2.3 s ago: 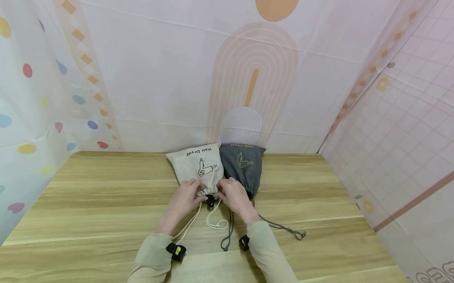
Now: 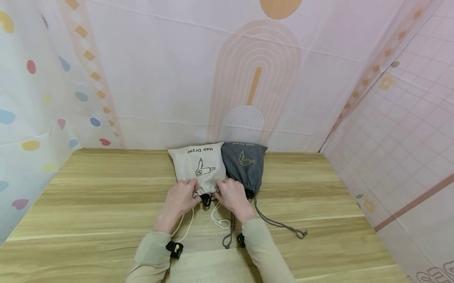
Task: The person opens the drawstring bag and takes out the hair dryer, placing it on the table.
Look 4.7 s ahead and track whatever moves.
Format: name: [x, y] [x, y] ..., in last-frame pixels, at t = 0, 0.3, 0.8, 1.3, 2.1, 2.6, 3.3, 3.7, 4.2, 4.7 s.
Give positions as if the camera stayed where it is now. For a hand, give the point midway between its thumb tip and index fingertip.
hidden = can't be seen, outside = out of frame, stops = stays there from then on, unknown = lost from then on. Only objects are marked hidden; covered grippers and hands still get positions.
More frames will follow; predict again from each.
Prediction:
left hand: [187, 193] [185, 194] [180, 196] [177, 197] [171, 198] [168, 199] [164, 200] [167, 197] [172, 197] [172, 188]
right hand: [207, 190] [208, 190] [210, 190] [213, 190] [213, 189] [220, 188] [224, 189] [223, 188] [203, 200] [195, 195]

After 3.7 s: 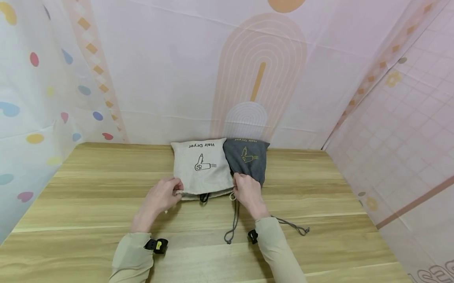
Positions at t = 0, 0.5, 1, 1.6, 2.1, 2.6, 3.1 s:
left hand: [170, 193] [174, 193] [174, 183] [167, 163] [165, 167] [163, 178] [154, 161]
right hand: [225, 184] [205, 196] [198, 191] [195, 188] [201, 191] [207, 191] [205, 191]

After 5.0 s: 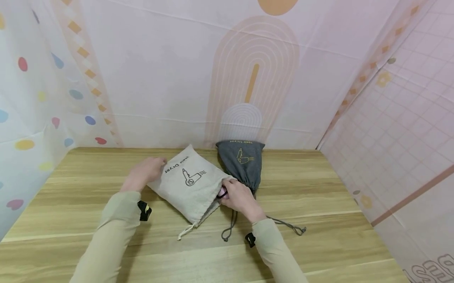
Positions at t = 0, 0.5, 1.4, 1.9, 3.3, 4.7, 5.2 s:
beige drawstring bag: [189, 181] [188, 191] [187, 194] [186, 194] [181, 193] stops
left hand: [155, 165] [171, 157] [161, 164] [149, 179] [141, 182] [148, 202] [143, 200]

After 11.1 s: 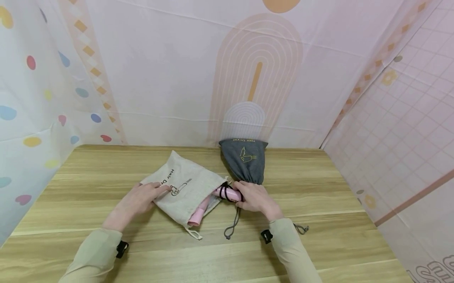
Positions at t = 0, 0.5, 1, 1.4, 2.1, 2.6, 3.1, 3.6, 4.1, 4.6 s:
pink hair dryer: [219, 192] [218, 193] [216, 192] [206, 199] stops
left hand: [154, 193] [160, 200] [159, 196] [156, 194] [168, 190] [193, 169] [191, 170] [183, 169] [182, 172] [167, 200]

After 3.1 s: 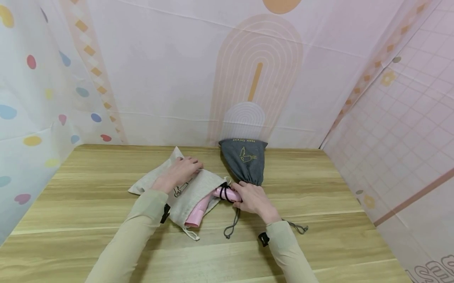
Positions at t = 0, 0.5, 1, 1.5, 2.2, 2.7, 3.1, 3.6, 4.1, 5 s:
beige drawstring bag: [184, 188] [179, 189] [180, 190] [182, 186] [181, 185] [179, 180] [180, 179] [179, 178] [175, 172] [175, 177]
pink hair dryer: [205, 201] [206, 198] [205, 199] [206, 200] [206, 200] [205, 205] [205, 206] [206, 205] [206, 205] [201, 168]
left hand: [191, 170] [183, 169] [182, 172] [167, 199] [160, 200] [156, 193] [166, 195] [176, 200] [173, 189] [167, 194]
right hand: [223, 197] [224, 200] [224, 201] [225, 201] [226, 202] [228, 204] [228, 204] [228, 204] [229, 204] [219, 184]

